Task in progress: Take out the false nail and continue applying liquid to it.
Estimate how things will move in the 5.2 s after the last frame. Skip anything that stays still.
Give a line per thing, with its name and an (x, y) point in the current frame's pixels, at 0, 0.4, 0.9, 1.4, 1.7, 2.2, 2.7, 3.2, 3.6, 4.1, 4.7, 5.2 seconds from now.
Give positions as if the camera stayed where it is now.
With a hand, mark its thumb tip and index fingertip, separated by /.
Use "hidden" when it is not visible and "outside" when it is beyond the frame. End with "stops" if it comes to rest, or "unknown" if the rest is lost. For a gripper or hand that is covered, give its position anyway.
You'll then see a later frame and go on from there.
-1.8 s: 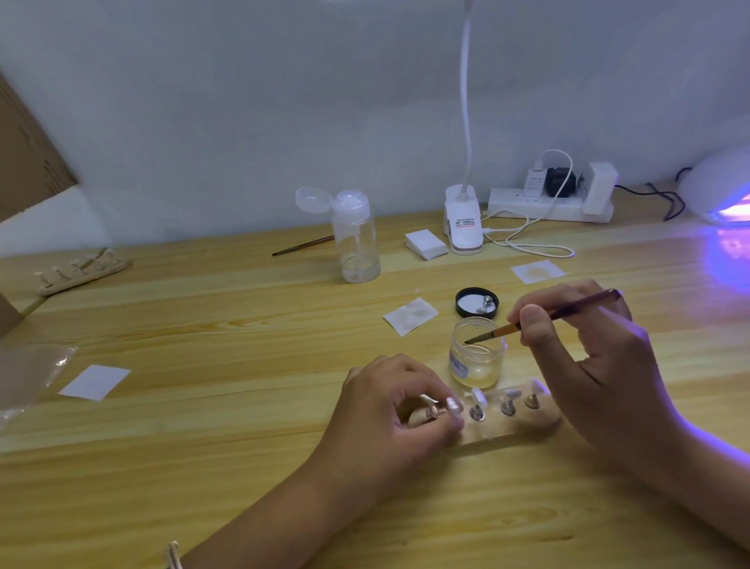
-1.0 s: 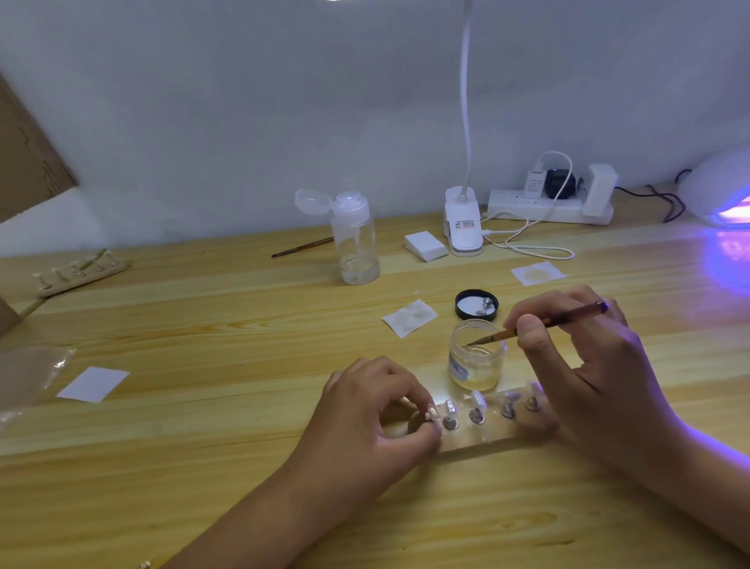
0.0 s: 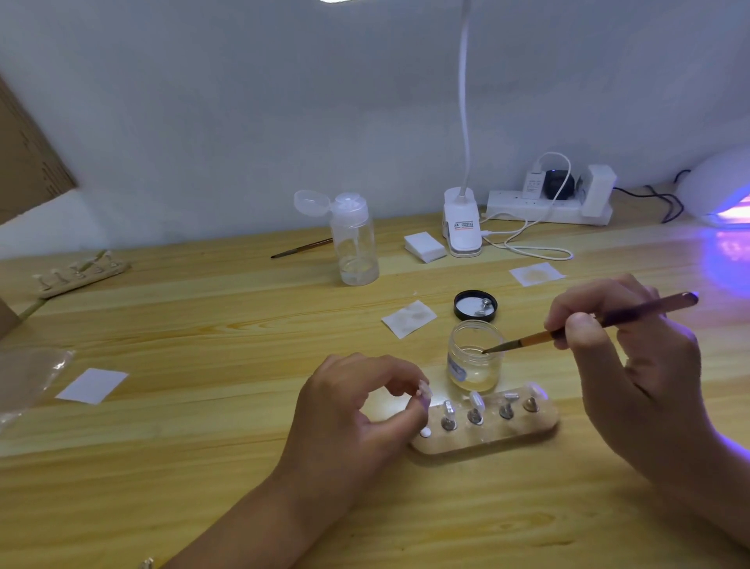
brown-handled nail brush: (589, 325) (616, 324) (568, 382) (557, 384) (555, 385) (553, 388) (574, 388) (563, 375) (568, 378) (575, 345) (580, 310) (532, 323)
false nail on a metal peg: (423, 391) (421, 380) (421, 377) (419, 381) (419, 381) (419, 381) (418, 378) (413, 370) (411, 371) (431, 413) (427, 427) (427, 427)
left hand: (422, 398)/(427, 397) (421, 387)/(428, 387) (421, 383)/(431, 379) (421, 385)/(430, 385) unknown
right hand: (581, 314)/(553, 333) (603, 312)/(572, 335) (540, 365)/(517, 365) (538, 366)/(507, 367) unknown

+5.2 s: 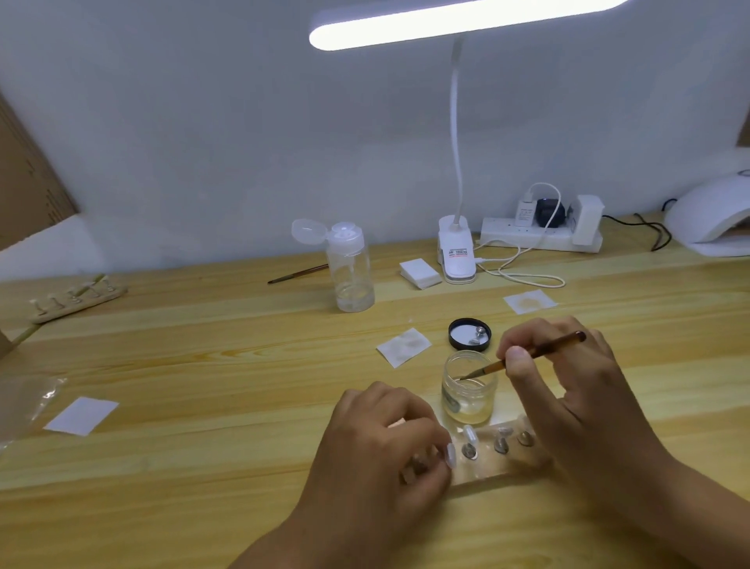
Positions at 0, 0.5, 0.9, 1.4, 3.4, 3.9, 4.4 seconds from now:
brown-handled nail brush: (523, 357) (524, 357) (568, 353) (592, 351) hidden hidden hidden
false nail on a metal peg: (450, 453) (448, 444) (430, 419) (420, 408) hidden hidden hidden
left hand: (449, 461)/(449, 455) (448, 441)/(448, 440) (434, 424)/(436, 425) (424, 419)/(430, 417) unknown
right hand: (516, 351)/(499, 360) (519, 350)/(501, 358) (557, 339)/(534, 355) (582, 335)/(555, 356) unknown

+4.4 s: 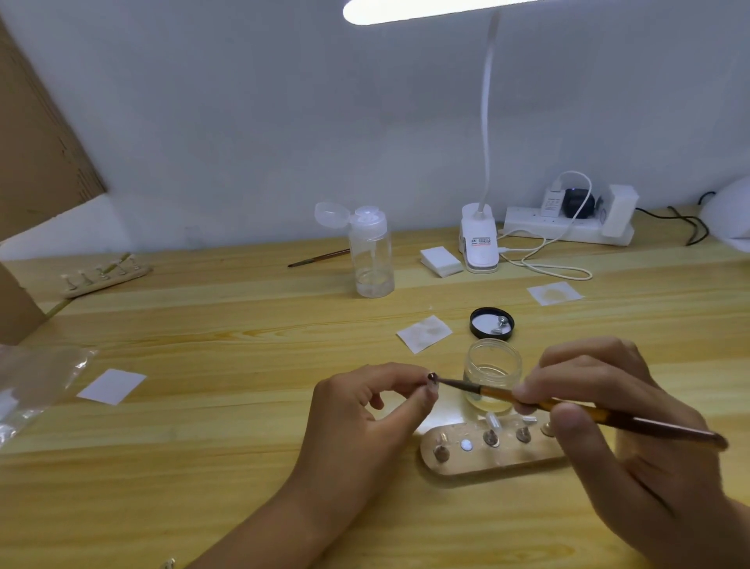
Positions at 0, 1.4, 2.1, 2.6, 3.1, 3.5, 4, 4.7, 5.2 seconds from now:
brown-handled nail brush: hidden (602, 402) (607, 354) (609, 346) (612, 341) (603, 345) (560, 346) (572, 345) (621, 349)
false nail on a metal peg: hidden (430, 380) (481, 433) (472, 440) (447, 453) (446, 445) (445, 452) stops
false nail on a metal peg: (492, 431) (492, 431) (492, 431) (492, 431) (492, 431) (492, 431) (483, 450) (476, 415) (465, 394)
oval wooden nail stand base: (498, 445) (498, 445) (498, 445) (499, 443) (479, 459) stops

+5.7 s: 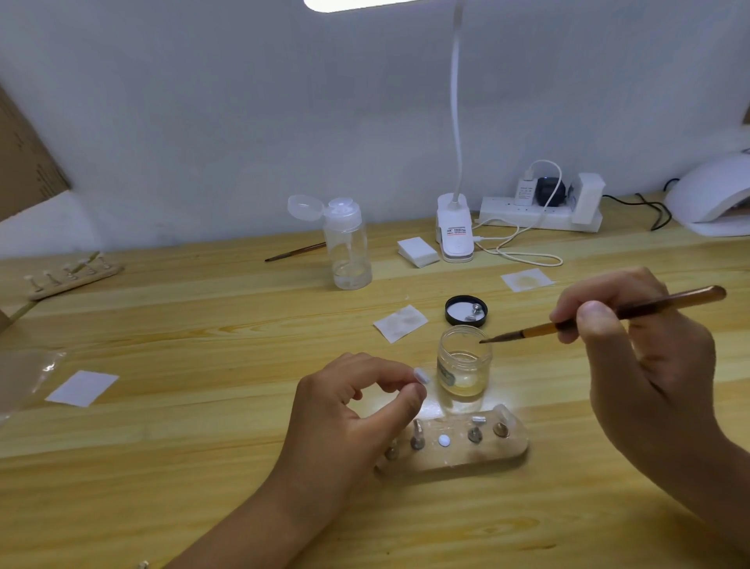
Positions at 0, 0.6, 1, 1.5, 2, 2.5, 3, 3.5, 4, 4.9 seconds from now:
brown-handled nail brush: (602, 317) (595, 321) (595, 350) (560, 377) (579, 379) (577, 380) (578, 378) (565, 375) (553, 382) (560, 389)
false nail on a metal peg: (421, 378) (420, 378) (417, 373) (418, 378) (416, 376) (418, 375) (415, 373) (413, 371) (407, 369) (406, 366)
left hand: (421, 391)/(427, 391) (423, 393)/(426, 390) (416, 389)/(426, 385) (416, 388)/(424, 383) (415, 384)/(424, 380) (414, 385)/(424, 382) (413, 386)/(423, 384) (413, 385)/(422, 383) (412, 377)/(417, 373) (412, 375)/(418, 368)
right hand: (590, 301)/(560, 318) (583, 305)/(555, 327) (586, 336)/(552, 339) (541, 364)/(510, 367) (558, 363)/(524, 375) (555, 366)/(523, 376) (554, 360)/(521, 371) (543, 353)/(509, 362) (541, 355)/(500, 365) (550, 356)/(502, 371)

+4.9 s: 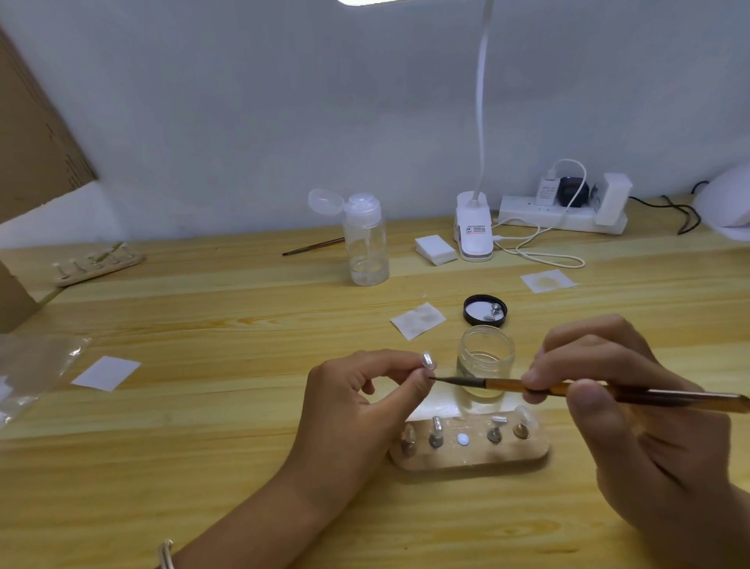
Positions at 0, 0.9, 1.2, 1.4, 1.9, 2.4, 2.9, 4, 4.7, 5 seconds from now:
brown-handled nail brush: (592, 391) (602, 392) (576, 391) (589, 386) (568, 383) (603, 386) (568, 368) hidden hidden hidden
right hand: (583, 357)/(529, 371) (570, 372)/(535, 379) (548, 371)/(517, 380) (562, 362)/(531, 371) (563, 357)/(519, 363) (575, 356)/(537, 374) (569, 346)/(522, 348) unknown

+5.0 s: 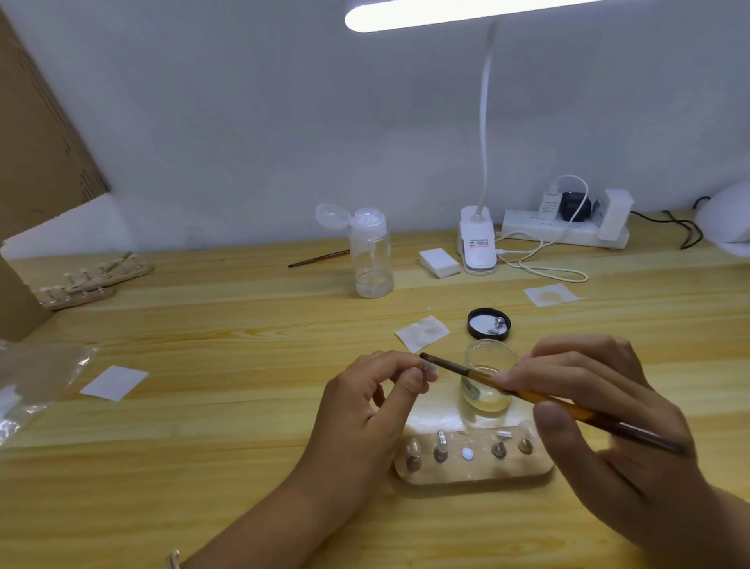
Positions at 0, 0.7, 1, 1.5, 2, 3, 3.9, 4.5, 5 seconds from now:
brown-handled nail brush: hidden (588, 403) (580, 400) (587, 395) (562, 385) (581, 390) (577, 382) (580, 399) (557, 384)

